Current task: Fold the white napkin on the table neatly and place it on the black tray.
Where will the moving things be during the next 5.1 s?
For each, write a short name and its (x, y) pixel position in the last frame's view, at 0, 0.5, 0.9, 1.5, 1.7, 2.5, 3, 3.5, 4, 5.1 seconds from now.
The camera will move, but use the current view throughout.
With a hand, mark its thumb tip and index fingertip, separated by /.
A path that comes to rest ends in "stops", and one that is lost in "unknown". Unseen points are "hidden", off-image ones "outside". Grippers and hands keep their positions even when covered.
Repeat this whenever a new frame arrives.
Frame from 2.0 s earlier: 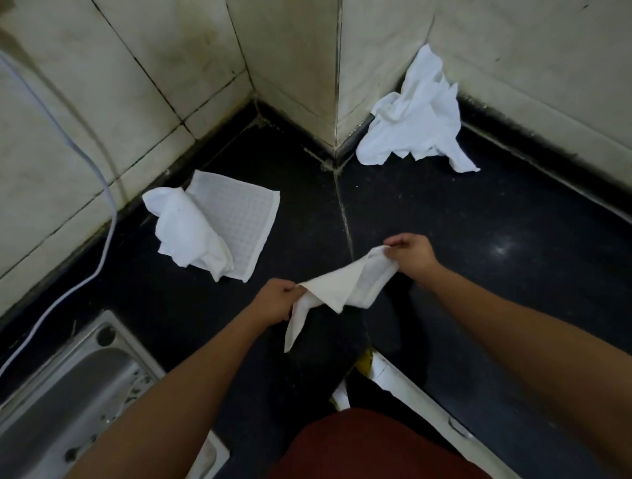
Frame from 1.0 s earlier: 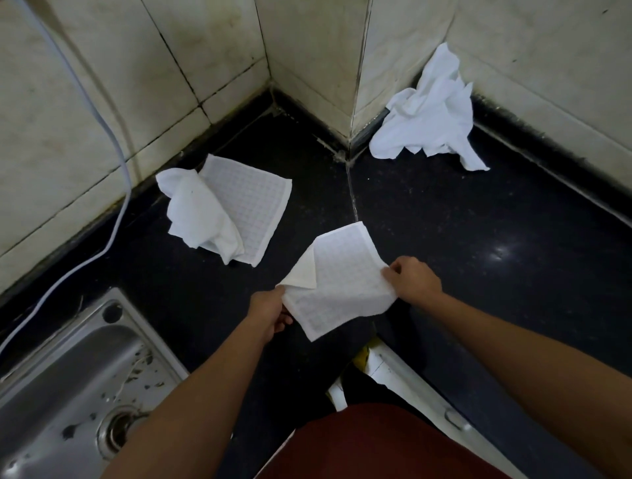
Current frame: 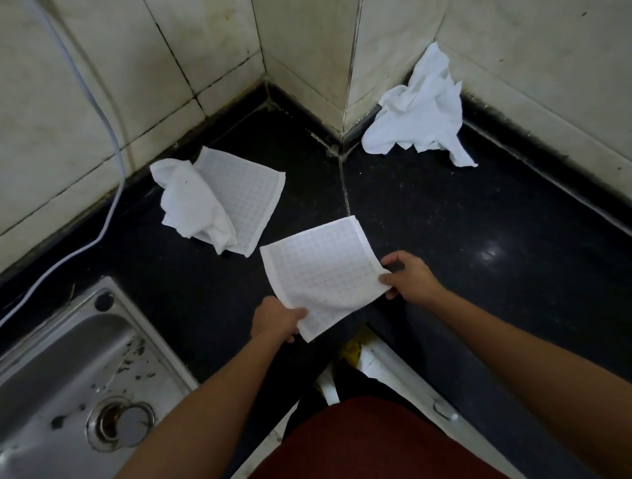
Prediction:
white napkin: (324, 274) (329, 282) (326, 279) (321, 259) (319, 258) (316, 258) (285, 272) (288, 266) (290, 269) (284, 281)
left hand: (306, 310)/(292, 318) (296, 337)/(291, 339) (310, 349)/(310, 330) (271, 264)/(262, 277) (268, 259)/(262, 266) (285, 287)/(278, 282) (248, 305)/(241, 299) (236, 326)/(229, 319) (271, 295)/(270, 272) (225, 326)/(224, 314)
right hand: (381, 277)/(383, 267) (390, 295)/(392, 299) (386, 296)/(384, 292) (357, 221)/(363, 224) (351, 223)/(359, 224) (351, 244)/(366, 237) (287, 267)/(294, 253) (261, 283)/(265, 273) (302, 244)/(304, 236) (284, 274)/(287, 269)

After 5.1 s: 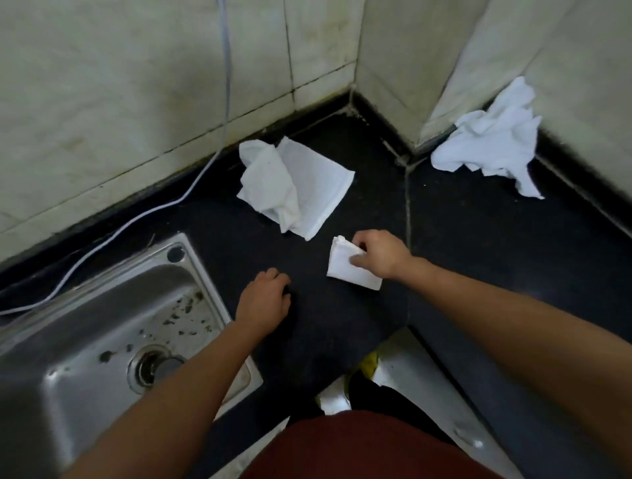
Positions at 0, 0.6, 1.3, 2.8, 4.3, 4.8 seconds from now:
white napkin: (350, 266) (619, 450) outside hidden hidden hidden
left hand: (288, 292)/(288, 282) (486, 332)/(488, 320) outside unknown
right hand: (352, 259)/(355, 255) (604, 405)/(611, 410) outside unknown

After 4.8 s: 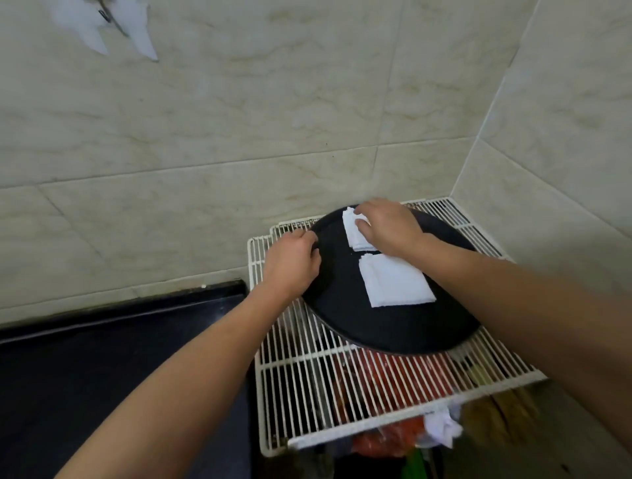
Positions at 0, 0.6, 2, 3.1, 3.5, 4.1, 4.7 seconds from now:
white napkin: (357, 231) (375, 290) hidden hidden hidden hidden hidden
left hand: (317, 246)/(314, 241) outside unknown
right hand: (359, 217)/(358, 209) outside/(85, 460) unknown

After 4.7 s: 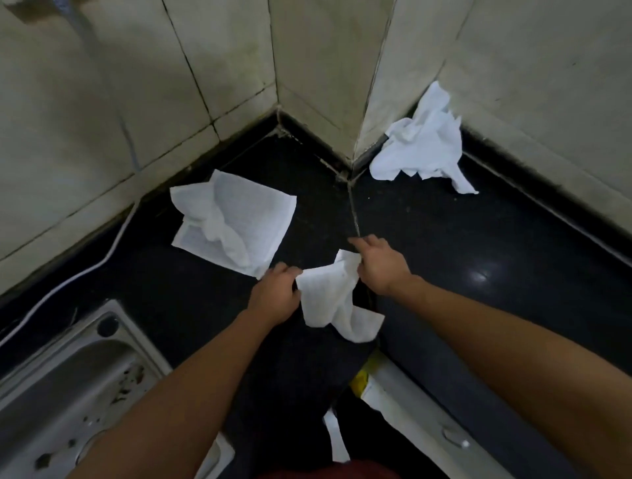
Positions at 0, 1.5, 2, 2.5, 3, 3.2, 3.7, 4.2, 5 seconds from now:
white napkin: (336, 296) (334, 279) (330, 285) (336, 302) (330, 280) (325, 277) (326, 277) (325, 277) (325, 290)
left hand: (300, 287)/(302, 270) (296, 278)/(275, 277) (290, 311)/(287, 311) (312, 366)/(314, 359) (285, 291)/(275, 306) (278, 278)/(269, 286) (284, 271)/(276, 265) (292, 308)/(293, 306) (294, 313)/(288, 300)
right hand: (360, 264)/(351, 241) (363, 248)/(365, 239) (382, 310)/(390, 312) (394, 325)/(397, 321) (370, 257)/(375, 259) (358, 238)/(363, 242) (358, 245)/(361, 237) (369, 265)/(377, 261) (341, 275)/(345, 270)

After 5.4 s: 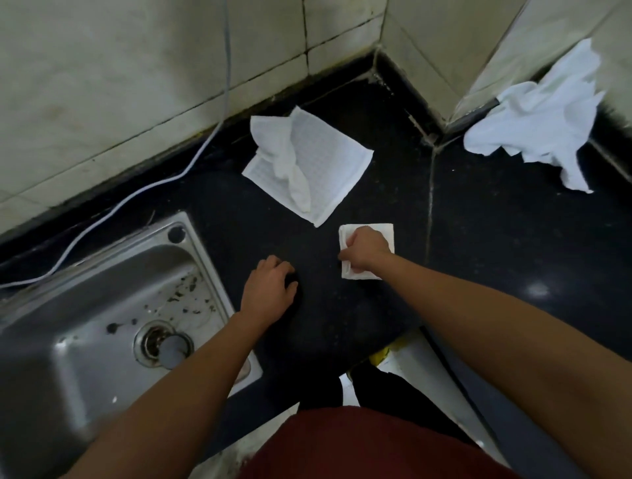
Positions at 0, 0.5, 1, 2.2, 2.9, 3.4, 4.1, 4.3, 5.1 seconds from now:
white napkin: (369, 247) (363, 253) (367, 254) (593, 397) outside outside hidden hidden hidden
left hand: (294, 282)/(291, 270) (348, 268)/(350, 236) (340, 265)/(338, 246) (475, 312)/(472, 300) outside outside unknown
right hand: (337, 255)/(352, 252) (379, 269)/(374, 239) (361, 239)/(364, 215) (605, 383)/(624, 406) outside unknown

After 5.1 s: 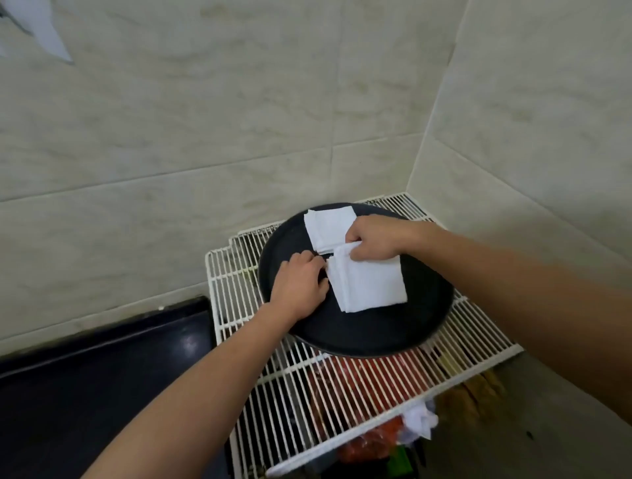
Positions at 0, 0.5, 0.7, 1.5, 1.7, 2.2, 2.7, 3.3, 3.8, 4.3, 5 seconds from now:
white napkin: (368, 279) (363, 277) (353, 281) (382, 276) (382, 276) hidden hidden hidden hidden hidden hidden
left hand: (326, 274)/(324, 266) (332, 269)/(327, 258) (341, 282)/(333, 258) (220, 378)/(211, 368) outside unknown
right hand: (357, 253)/(366, 254) (353, 244)/(347, 236) (359, 266)/(350, 251) (291, 319)/(289, 304) (169, 474)/(176, 444) unknown

